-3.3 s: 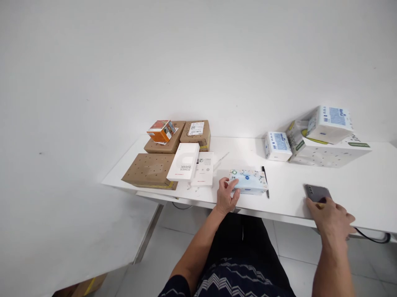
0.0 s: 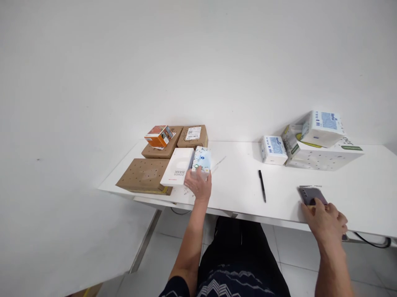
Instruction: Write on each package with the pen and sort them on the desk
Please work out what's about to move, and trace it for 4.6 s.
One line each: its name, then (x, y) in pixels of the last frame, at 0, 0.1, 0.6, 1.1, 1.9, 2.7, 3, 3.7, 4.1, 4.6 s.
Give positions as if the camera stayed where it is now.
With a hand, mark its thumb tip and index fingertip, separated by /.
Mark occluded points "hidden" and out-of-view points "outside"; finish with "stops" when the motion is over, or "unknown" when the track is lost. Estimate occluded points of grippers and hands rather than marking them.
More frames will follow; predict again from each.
smartphone in clear case: (318, 204) (317, 205) (321, 212) stops
black pen: (262, 186) (262, 186) (262, 186) (262, 186) (262, 186) (264, 186) (268, 188) (284, 192) (292, 194) (281, 190)
blue and white tissue pack: (274, 150) (274, 150) (272, 148) (243, 160) (245, 190) stops
left hand: (208, 172)/(199, 168) (207, 171)/(199, 167) (231, 194)/(236, 191) (226, 189)/(224, 179) (223, 187)/(226, 181) (225, 186)/(227, 182) (225, 187)/(227, 182) (225, 190)/(228, 184) (230, 189)/(230, 183) (234, 194)/(229, 181)
right hand: (302, 201)/(312, 198) (301, 199)/(311, 196) (263, 158)/(276, 149) (257, 159)/(256, 159) (270, 187)/(264, 184) (268, 195)/(267, 195) (266, 199)/(270, 196) (274, 196)/(277, 196) (292, 190)/(281, 191) (263, 181)/(261, 181)

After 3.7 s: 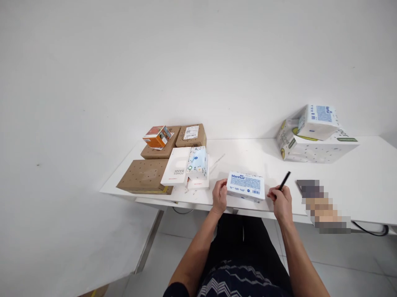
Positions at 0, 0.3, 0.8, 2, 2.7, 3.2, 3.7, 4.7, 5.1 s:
smartphone in clear case: (318, 204) (318, 204) (318, 204) (318, 204) (318, 204) (318, 204) (318, 204) (301, 205) (231, 230)
black pen: (282, 185) (289, 186) (278, 182) (257, 181) (254, 180) (298, 178) (266, 180) stops
left hand: (224, 186)/(227, 180) (229, 185)/(229, 179) (233, 189)/(228, 177) stops
right hand: (272, 190)/(275, 189) (290, 182)/(279, 184) (261, 175)/(259, 176) (244, 178)/(242, 180) (243, 178)/(242, 179) (284, 174)/(280, 177) (284, 186)/(295, 183) (318, 198)/(292, 186) (238, 212)/(219, 222)

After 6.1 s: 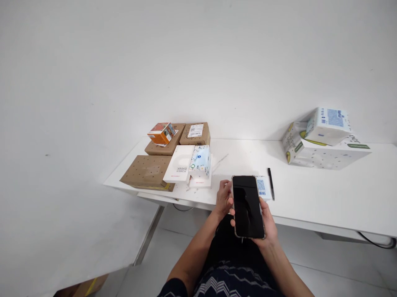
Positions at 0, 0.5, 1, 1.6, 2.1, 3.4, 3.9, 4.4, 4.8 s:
smartphone in clear case: (248, 206) (251, 206) (278, 203) (304, 200) (306, 204) (309, 204) stops
blue and white tissue pack: (261, 186) (263, 186) (254, 187) (240, 197) hidden (135, 162) stops
blue and white tissue pack: (328, 126) (328, 126) (328, 126) (328, 126) (328, 126) (396, 153) (356, 183) stops
white avocado-print box: (324, 150) (324, 150) (324, 150) (324, 150) (324, 150) (324, 150) (324, 150) (291, 137) (255, 145)
left hand: (233, 190)/(237, 184) (235, 189)/(236, 182) (246, 204)/(238, 178) (231, 214)/(224, 192) unknown

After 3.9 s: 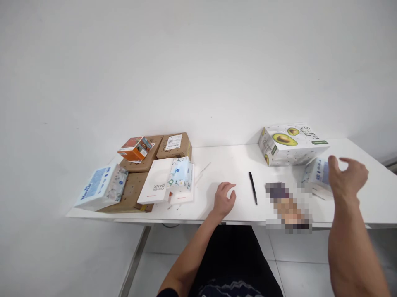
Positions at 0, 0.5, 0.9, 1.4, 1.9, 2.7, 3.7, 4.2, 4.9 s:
black pen: (253, 188) (253, 188) (253, 188) hidden hidden (280, 207) (300, 206) (272, 179) (262, 173)
white avocado-print box: (292, 144) (259, 146) (223, 160) (227, 190) (227, 193) (226, 192) (223, 199) (220, 199) (218, 194)
left hand: (232, 192)/(236, 185) (227, 176)/(223, 166) (219, 183)/(208, 171) (205, 209)/(200, 197) (205, 213)/(192, 198) (203, 213)/(199, 200) (219, 207)/(223, 201) (230, 203)/(231, 197) (237, 203)/(235, 190)
right hand: (330, 159)/(339, 157) (268, 145)/(280, 142) (243, 158)/(247, 150) (256, 205)/(255, 198) (253, 197)/(252, 194) (264, 194)/(266, 195) (289, 188)/(282, 184) (254, 170)/(256, 173) (248, 170)/(247, 171)

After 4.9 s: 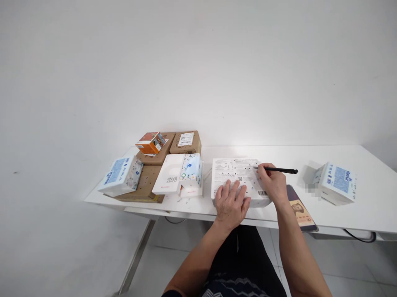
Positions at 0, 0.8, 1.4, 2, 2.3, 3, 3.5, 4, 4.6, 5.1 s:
smartphone in clear case: (298, 209) (298, 209) (298, 209) (292, 202) (293, 201) (276, 204) (263, 197) (263, 197) (311, 205) (296, 202)
black pen: (276, 169) (273, 169) (272, 182) (269, 200) stops
left hand: (248, 198)/(246, 186) (248, 198)/(246, 186) (248, 198)/(246, 186) (248, 198)/(246, 186) (248, 198)/(246, 186) (248, 199)/(247, 186) (246, 202)/(248, 185) (246, 202)/(247, 184) (248, 199)/(246, 186) (234, 196)/(231, 182)
right hand: (260, 167)/(258, 169) (259, 167)/(257, 169) (269, 189)/(268, 191) (282, 199)/(293, 195) (283, 200)/(292, 194) (288, 191)/(262, 181) (271, 187)/(267, 186) (272, 185)/(259, 182) (315, 199)/(308, 188) (284, 200)/(293, 195)

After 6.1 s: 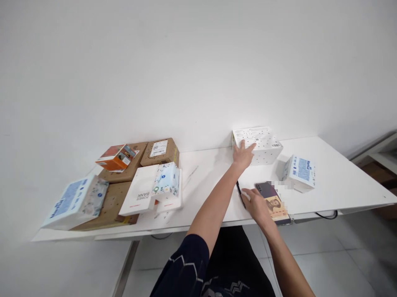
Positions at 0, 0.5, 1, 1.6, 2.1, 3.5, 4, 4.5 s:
blue and white tissue pack: (300, 173) (299, 170) (272, 176) (234, 184) (229, 191) (221, 189) (218, 186) (219, 191)
white avocado-print box: (257, 144) (266, 146) (269, 147) stops
left hand: (252, 154)/(255, 144) (240, 163)/(244, 152) (207, 196)/(210, 189) (204, 193)/(205, 187) (202, 190)/(204, 185) (205, 191)/(206, 186) (195, 193)/(200, 186) (196, 197)/(203, 199)
right hand: (247, 193)/(245, 189) (287, 174)/(301, 169) unknown

